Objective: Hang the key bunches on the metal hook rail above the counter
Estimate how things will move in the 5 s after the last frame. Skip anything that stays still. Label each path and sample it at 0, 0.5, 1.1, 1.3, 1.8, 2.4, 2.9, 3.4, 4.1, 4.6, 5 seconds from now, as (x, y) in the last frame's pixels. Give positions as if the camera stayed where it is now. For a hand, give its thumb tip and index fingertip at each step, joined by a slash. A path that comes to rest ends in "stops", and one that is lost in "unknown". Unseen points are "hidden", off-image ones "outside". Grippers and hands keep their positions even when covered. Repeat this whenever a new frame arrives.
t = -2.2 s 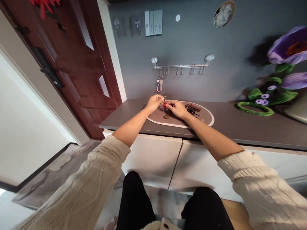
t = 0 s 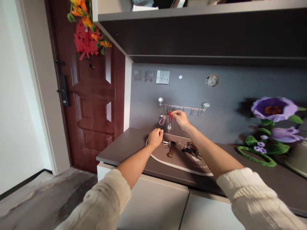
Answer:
key bunch with red tag: (170, 121) (168, 114) (169, 115) (169, 115) (168, 117) stops
key bunch with brown strap: (171, 150) (171, 150) (171, 150) (171, 150) (171, 150) (171, 150) (171, 150) (171, 150) (171, 150) (171, 148) (172, 141)
left hand: (162, 130)/(162, 135) (162, 130)/(161, 134) (161, 130)/(161, 134) (161, 130)/(161, 134) (161, 129)/(161, 134) (161, 130)/(161, 134) (163, 132)/(162, 135) (166, 140)/(167, 141) (165, 140)/(166, 141) (165, 140)/(165, 141) (167, 140)/(168, 140)
right hand: (172, 113)/(171, 114) (170, 108)/(168, 109) (170, 109)/(170, 109) (171, 110)/(170, 110) (171, 115)/(170, 115) (168, 119)/(167, 119) (170, 118)/(169, 118) (174, 136)/(173, 135) (173, 147)/(168, 145) (173, 143)/(171, 142) (173, 137)/(173, 138)

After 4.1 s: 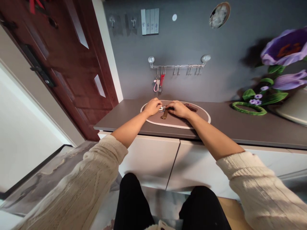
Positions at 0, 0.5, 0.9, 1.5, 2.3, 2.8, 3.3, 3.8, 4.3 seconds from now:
key bunch with brown strap: (165, 113) (166, 111) (167, 104) (170, 101) (164, 101) (163, 102) (165, 101) (175, 88) (171, 83)
left hand: (161, 105)/(162, 106) (161, 105)/(161, 106) (163, 104)/(164, 104) (165, 102)/(165, 104) (160, 95)/(161, 97) (163, 96)/(163, 98) (163, 95)/(164, 97) (160, 96)/(160, 100) (160, 96)/(160, 100)
right hand: (169, 110)/(164, 109) (169, 107)/(166, 106) (169, 101)/(169, 102) (169, 99)/(170, 99) (172, 97)/(174, 94) (165, 99)/(165, 99) unknown

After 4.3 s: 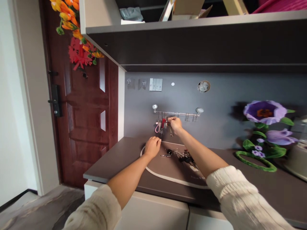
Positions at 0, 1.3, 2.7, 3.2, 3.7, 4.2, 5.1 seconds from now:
small metal key bunch: (165, 155) (165, 155) (165, 155) (167, 152) (167, 150) (167, 149) (171, 141)
left hand: (160, 140)/(160, 143) (160, 139)/(159, 143) (165, 150)/(165, 152) (166, 151)/(166, 152) (166, 147)/(166, 148) (164, 144)/(165, 146) (162, 143)/(162, 145)
right hand: (168, 119)/(168, 120) (166, 122)/(165, 123) (171, 152)/(168, 151) (170, 150)/(169, 151) (168, 145)/(168, 147) (167, 145)/(168, 147) (172, 139)/(172, 141)

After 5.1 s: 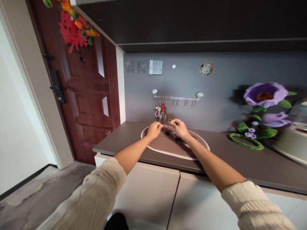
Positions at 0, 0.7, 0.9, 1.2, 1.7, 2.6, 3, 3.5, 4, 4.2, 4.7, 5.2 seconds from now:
small metal key bunch: (170, 123) (168, 109) (167, 109) stops
black-headed key on ring: (167, 133) (167, 133) (167, 133) (167, 133) (167, 133) (167, 133) (167, 133) (167, 133) (168, 130) (169, 131) (170, 129) (175, 118)
left hand: (161, 125)/(162, 127) (160, 124)/(160, 127) (160, 124)/(160, 127) (160, 124)/(160, 127) (160, 124)/(160, 127) (162, 129)/(161, 129) (164, 131)/(162, 132) (163, 130)/(162, 132) (165, 127)/(166, 129) (166, 126)/(167, 128) stops
right hand: (170, 122)/(171, 124) (170, 107)/(169, 108) (169, 105)/(167, 105) (168, 105)/(167, 105) (169, 108)/(167, 108) (172, 127)/(171, 128) (172, 131)/(170, 131) (171, 132)/(169, 132) (170, 130)/(169, 129) (171, 129)/(169, 130) (172, 127)/(171, 128) (177, 117)/(176, 118)

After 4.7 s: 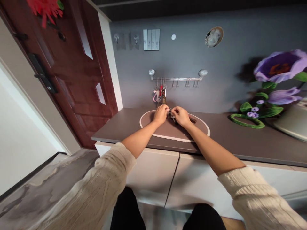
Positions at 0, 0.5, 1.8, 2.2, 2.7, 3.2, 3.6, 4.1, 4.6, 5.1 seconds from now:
black-headed key on ring: (170, 113) (175, 101) (174, 91) stops
silver key bunch: (175, 119) (175, 119) (175, 119) (175, 119) (175, 119) (173, 116) (172, 117) (171, 114) (173, 111) (178, 106)
left hand: (168, 109)/(169, 110) (168, 109)/(168, 111) (169, 111)/(169, 113) (168, 114)/(169, 115) (169, 117)/(169, 117) (170, 115)/(171, 115) (170, 112)/(170, 114) (168, 110)/(169, 112) (170, 110)/(170, 110) (171, 114)/(171, 115)
right hand: (173, 111)/(171, 112) (178, 100)/(177, 101) (177, 92)/(175, 93) (176, 110)/(174, 111) (175, 116)/(174, 116) (174, 114)/(173, 114) (173, 111)/(172, 112) (170, 111)/(172, 113) (174, 108)/(175, 110) (179, 104)/(178, 106)

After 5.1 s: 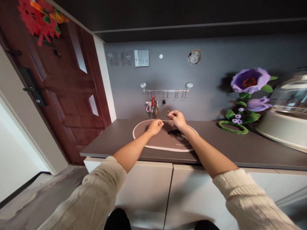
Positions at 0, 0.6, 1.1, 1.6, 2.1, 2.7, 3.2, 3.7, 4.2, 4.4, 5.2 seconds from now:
silver key bunch: (168, 116) (171, 101) (168, 102) stops
left hand: (163, 124)/(163, 125) (162, 124)/(163, 126) (163, 124)/(163, 126) (163, 124)/(163, 127) (162, 125)/(163, 127) (162, 124)/(163, 126) (168, 126)/(168, 129) (167, 130)/(167, 132) (164, 126)/(166, 128) (165, 126)/(167, 128) (168, 125)/(169, 127)
right hand: (169, 114)/(169, 116) (172, 101)/(172, 102) (169, 98)/(168, 99) (169, 101)/(169, 101) (172, 103)/(170, 103) (177, 114)/(175, 115) (175, 125)/(173, 126) (175, 127)/(173, 127) (174, 128)/(172, 127) (172, 128)/(170, 127) (174, 126)/(172, 127)

